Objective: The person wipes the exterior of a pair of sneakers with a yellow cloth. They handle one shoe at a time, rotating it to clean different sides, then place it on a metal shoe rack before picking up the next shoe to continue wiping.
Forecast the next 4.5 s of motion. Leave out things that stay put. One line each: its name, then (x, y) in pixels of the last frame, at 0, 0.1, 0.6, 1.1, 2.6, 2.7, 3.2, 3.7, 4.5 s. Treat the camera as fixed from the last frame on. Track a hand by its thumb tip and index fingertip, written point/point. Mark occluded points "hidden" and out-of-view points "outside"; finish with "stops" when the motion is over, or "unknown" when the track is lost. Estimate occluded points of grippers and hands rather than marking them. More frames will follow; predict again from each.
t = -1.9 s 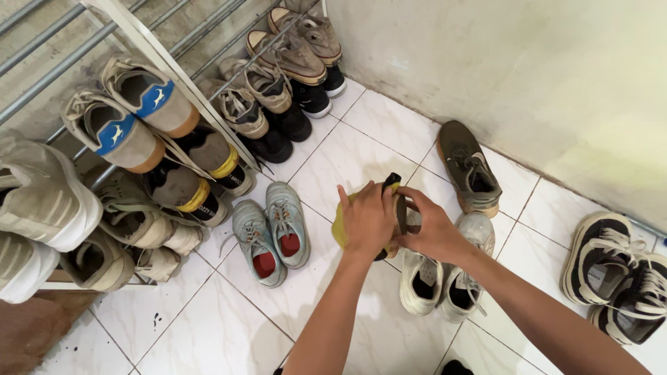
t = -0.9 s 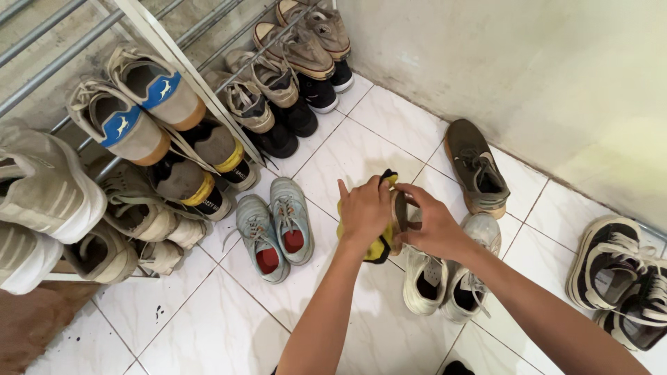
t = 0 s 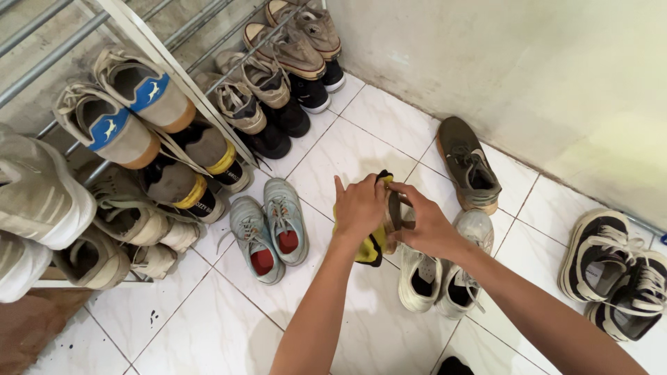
yellow cloth with black trim: (367, 224) (365, 216) (384, 200) (374, 204) (382, 222) (376, 230) (375, 210) (363, 249) (373, 235)
olive sneaker with gum sole: (395, 214) (395, 209) (390, 193) (395, 194) (400, 213) (398, 218) (401, 203) (394, 223) (404, 213)
left hand: (380, 184)/(380, 188) (383, 184)/(383, 180) (399, 225)/(401, 197) (398, 204)/(395, 182) (382, 196)/(382, 180) (378, 187)/(378, 181) (386, 229)/(385, 202) (374, 192)/(373, 202) (396, 182)/(395, 188)
right hand: (388, 238)/(390, 186) (387, 236)/(391, 185) (403, 223)/(409, 176) (395, 222)/(406, 175) (399, 236)/(403, 191) (398, 240)/(396, 193) (406, 222)/(411, 179) (401, 249)/(388, 204) (391, 239)/(398, 187)

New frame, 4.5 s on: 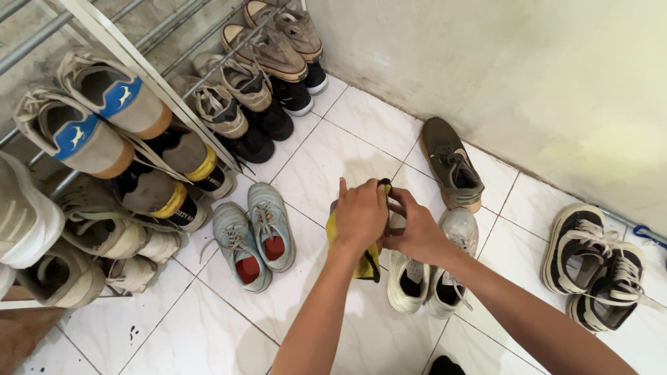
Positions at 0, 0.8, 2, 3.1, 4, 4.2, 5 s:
yellow cloth with black trim: (360, 240) (369, 231) (347, 246) (347, 216) (364, 226) (355, 211) (354, 246)
olive sneaker with gum sole: (390, 217) (383, 212) (377, 225) (386, 207) (388, 212) (381, 199) (382, 218)
left hand: (380, 186)/(380, 191) (363, 201)/(362, 185) (360, 188)/(359, 195) (385, 187)/(390, 177) (378, 179)/(378, 181) (379, 205)/(379, 187) (359, 191)/(358, 195)
right hand: (378, 243)/(383, 190) (379, 232)/(384, 189) (380, 248)/(371, 206) (381, 223)/(393, 178) (379, 234)/(388, 184) (380, 218)/(393, 172) (382, 240)/(378, 199)

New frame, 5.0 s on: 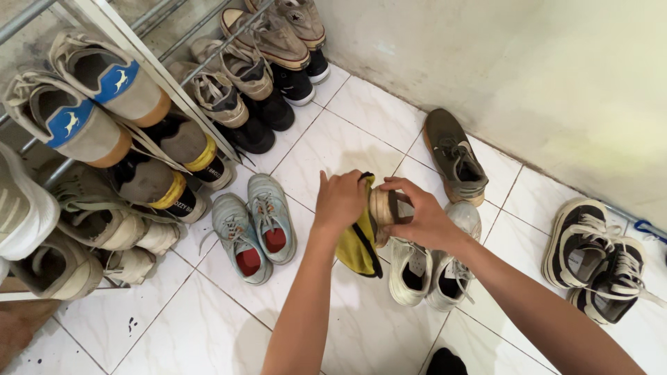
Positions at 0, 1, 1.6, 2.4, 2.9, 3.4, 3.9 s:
yellow cloth with black trim: (357, 237) (361, 231) (361, 228) (326, 223) (326, 235) (333, 231) (338, 242)
olive sneaker with gum sole: (387, 209) (413, 240) (393, 243) (390, 240) (398, 231) (392, 231) (389, 229)
left hand: (363, 181)/(361, 186) (398, 237)/(399, 225) (356, 223)/(356, 215) (310, 208)/(304, 201) (364, 222)/(364, 216) (369, 240)/(355, 214) (366, 239)/(361, 223)
right hand: (386, 231)/(383, 190) (431, 262)/(434, 208) (412, 263)/(405, 249) (420, 240)/(410, 229) (411, 232)/(412, 222) (400, 230)/(395, 214) (395, 228)/(393, 209)

